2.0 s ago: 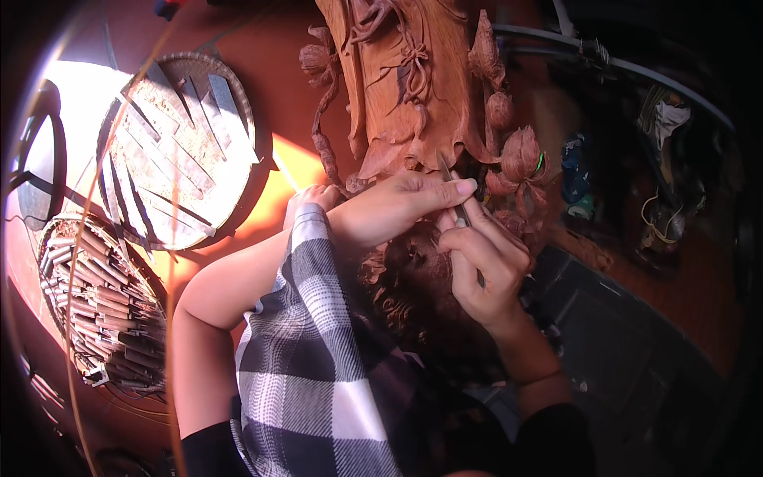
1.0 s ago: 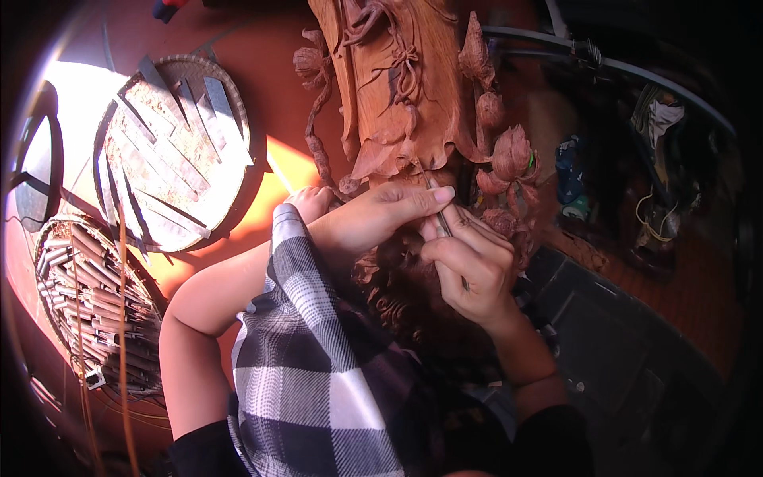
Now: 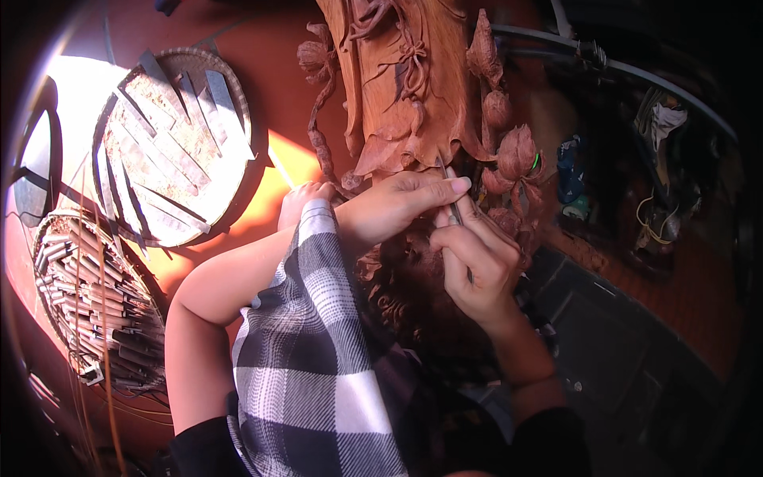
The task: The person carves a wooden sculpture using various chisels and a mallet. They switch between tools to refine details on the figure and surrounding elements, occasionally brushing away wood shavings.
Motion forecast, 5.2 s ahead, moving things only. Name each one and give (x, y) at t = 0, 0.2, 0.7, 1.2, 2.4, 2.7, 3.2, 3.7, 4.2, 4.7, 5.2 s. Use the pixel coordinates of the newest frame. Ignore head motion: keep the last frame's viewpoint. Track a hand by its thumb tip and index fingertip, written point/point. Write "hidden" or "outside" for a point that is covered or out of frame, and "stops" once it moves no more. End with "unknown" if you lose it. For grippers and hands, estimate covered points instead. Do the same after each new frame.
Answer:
round-ended flat metal scraper: (454, 209) (459, 211) (452, 213) (332, 200) (202, 152) stops
wide pointed metal scraper blade: (119, 200) (119, 200) (119, 200) (119, 200) (119, 200) (125, 190) (148, 208) (604, 135) (589, 124) (610, 71) (607, 49)
left hand: (462, 181)/(461, 221) (470, 181)/(465, 220) (460, 183)/(450, 224) (309, 194)/(332, 214) (191, 183)/(178, 194) (171, 203)/(157, 219) (144, 212)/(140, 213) (394, 207)/(420, 178) (429, 171)/(425, 149) (403, 138)/(432, 108) (394, 124)/(430, 85)
right hand: (441, 230)/(444, 241) (442, 232)/(445, 244) (440, 231)/(442, 243) (448, 287)/(413, 271) (523, 218)/(512, 201) (527, 220)/(516, 202) (504, 244)/(517, 216) (396, 279)/(388, 260) (377, 294)/(387, 271) (397, 255)/(405, 241) (399, 233)/(416, 224)

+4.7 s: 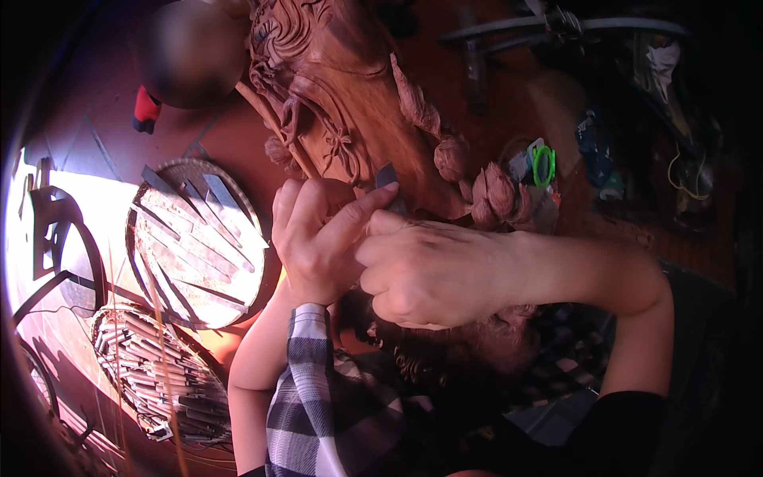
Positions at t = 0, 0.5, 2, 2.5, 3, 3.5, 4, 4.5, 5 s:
wide pointed metal scraper blade: (389, 207) (405, 130) (364, 215) (361, 216) (368, 227) (367, 241) (343, 253) (313, 257) (279, 262)
left hand: (372, 214)/(385, 181) (360, 202)/(378, 155) (381, 252)/(393, 200) (379, 254)/(391, 198) (383, 266)/(392, 207) (385, 275)/(394, 222) (373, 271)/(384, 225) (371, 265)/(376, 230) (358, 255)/(368, 220)
right hand: (382, 331)/(393, 314) (383, 309)/(400, 296) (418, 307)/(426, 301) (418, 314)/(427, 305) (414, 321)/(421, 314) (415, 326)/(421, 316) (383, 337)/(396, 330) (346, 336)/(352, 333) (324, 323)/(334, 323)

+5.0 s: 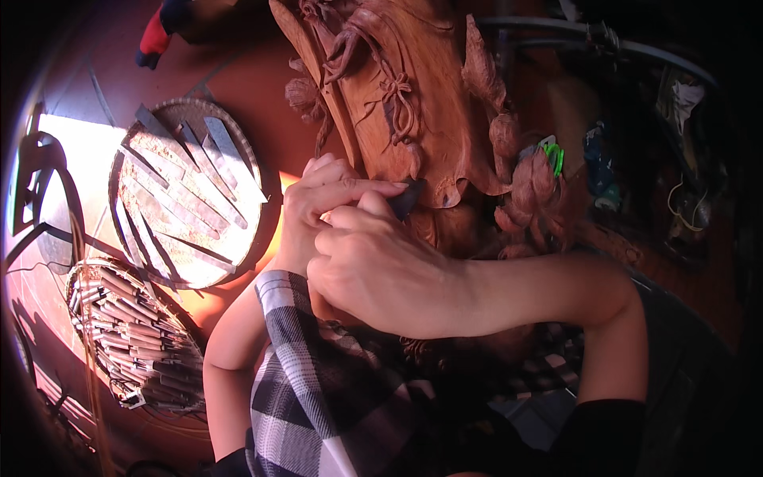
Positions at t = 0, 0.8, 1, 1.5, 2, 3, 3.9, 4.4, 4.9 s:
wide pointed metal scraper blade: (401, 209) (431, 233) (435, 195) (448, 219) (440, 194) (434, 202) (198, 233) hidden hidden
long narrow tapered metal scraper: (195, 249) (195, 249) (195, 249) (195, 249) (195, 249) (195, 249) (195, 249) (209, 247) (162, 244)
left hand: (378, 222)/(395, 185) (399, 240)/(424, 209) (402, 212)/(421, 168) (411, 236)/(433, 186) (399, 226)/(426, 174) (394, 233)/(414, 183) (229, 247)/(222, 247) (204, 257)/(195, 268) (211, 258)/(210, 251)
right hand: (333, 294)/(344, 295) (408, 333)/(422, 325) (402, 298)/(421, 288) (422, 310)/(433, 298) (425, 298)/(436, 286) (415, 306)/(422, 292) (474, 257)/(463, 217) (448, 257)/(439, 234) (428, 268)/(417, 206)

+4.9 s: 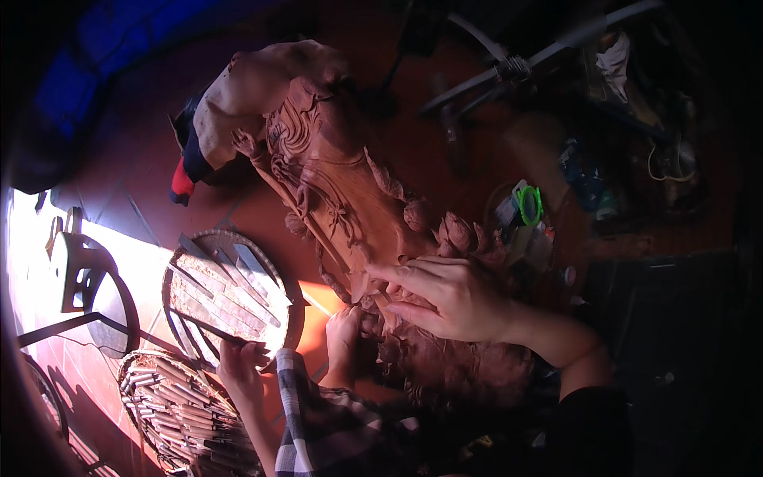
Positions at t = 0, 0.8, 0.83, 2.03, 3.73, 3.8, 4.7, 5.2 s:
long narrow tapered metal scraper: (217, 332) (413, 362) (413, 360) (411, 340) (407, 350) (404, 346) (408, 332) (418, 329)
left hand: (256, 343)/(254, 338) (394, 320)/(404, 296) (394, 317)/(404, 293) (394, 309)/(402, 281) (392, 308)/(393, 282) (392, 305)/(392, 279) (388, 297)/(393, 275) (387, 292)/(394, 267)
right hand: (394, 319)/(369, 279) (410, 400)/(420, 383) (411, 398)/(422, 380) (409, 395)/(427, 372) (396, 395)/(419, 372) (391, 392)/(416, 369) (397, 388)/(428, 354) (407, 389)/(435, 352)

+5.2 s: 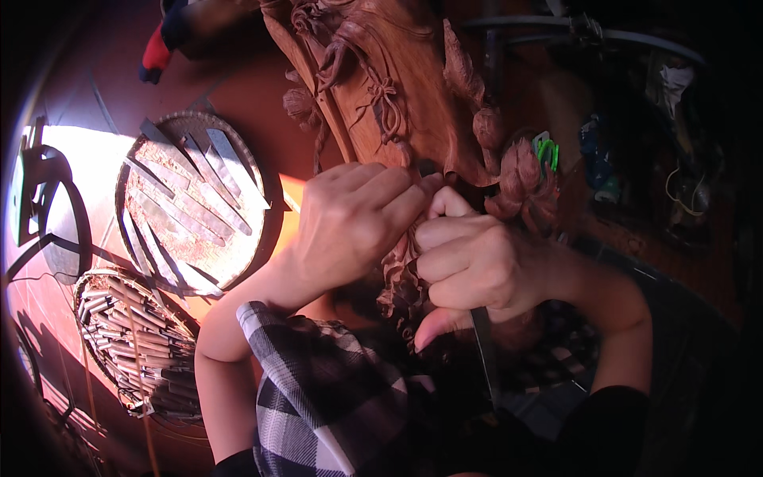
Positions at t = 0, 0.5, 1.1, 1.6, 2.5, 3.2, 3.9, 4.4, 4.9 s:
long narrow tapered metal scraper: (466, 279) (463, 281) (444, 295) (425, 298) (396, 294) (458, 280) (469, 293) (437, 302) (430, 311)
left hand: (412, 213)/(429, 182) (411, 218)/(426, 190) (415, 223)/(412, 212) (414, 225)/(411, 217) (404, 219)/(409, 189) (410, 217)/(427, 187) (401, 224)/(419, 193) (401, 224)/(419, 198) (406, 229)/(422, 206)
right hand: (428, 351)/(467, 306) (423, 343)/(463, 301) (408, 351)/(440, 319) (391, 350)/(424, 321) (364, 348)/(406, 316) (417, 330)/(445, 305) (413, 339)/(450, 315) (400, 333)/(428, 316) (403, 342)/(434, 323)

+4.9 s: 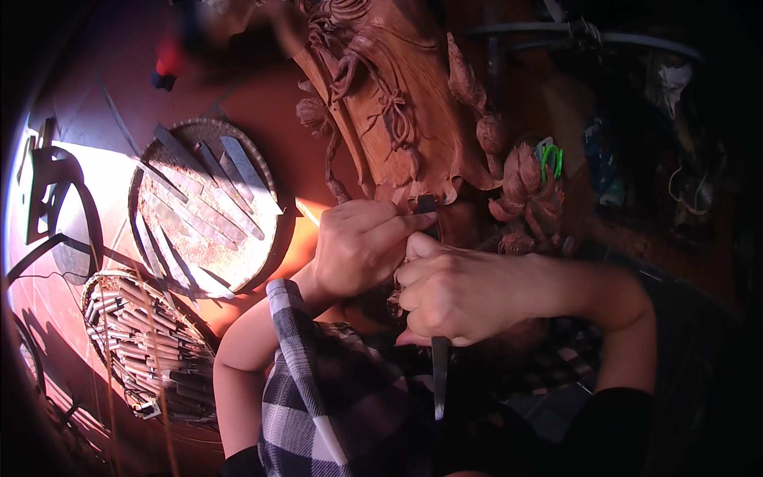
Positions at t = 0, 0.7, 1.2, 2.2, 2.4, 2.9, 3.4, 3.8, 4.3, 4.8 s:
wide pointed metal scraper blade: (209, 281) (209, 281) (209, 281) (214, 280) (319, 216) (499, 217) (473, 197) (471, 195) (479, 188) (478, 189)
long narrow tapered metal scraper: (438, 305) (581, 188) (252, 198) (205, 264) stops
left hand: (414, 236)/(429, 214) (402, 287)/(401, 233) (297, 238)/(287, 232) (228, 297)/(227, 299) (295, 251)/(292, 248) (432, 293)/(457, 214) (448, 292)/(456, 190) (455, 284)/(461, 189) (449, 274)/(452, 187) (447, 271)/(452, 187)
right hand: (411, 343)/(441, 325) (483, 218)/(483, 206) (471, 228)/(462, 181) (472, 217)/(470, 202) (451, 240)/(442, 212) (506, 204)/(484, 187) (472, 183)/(463, 172) stops

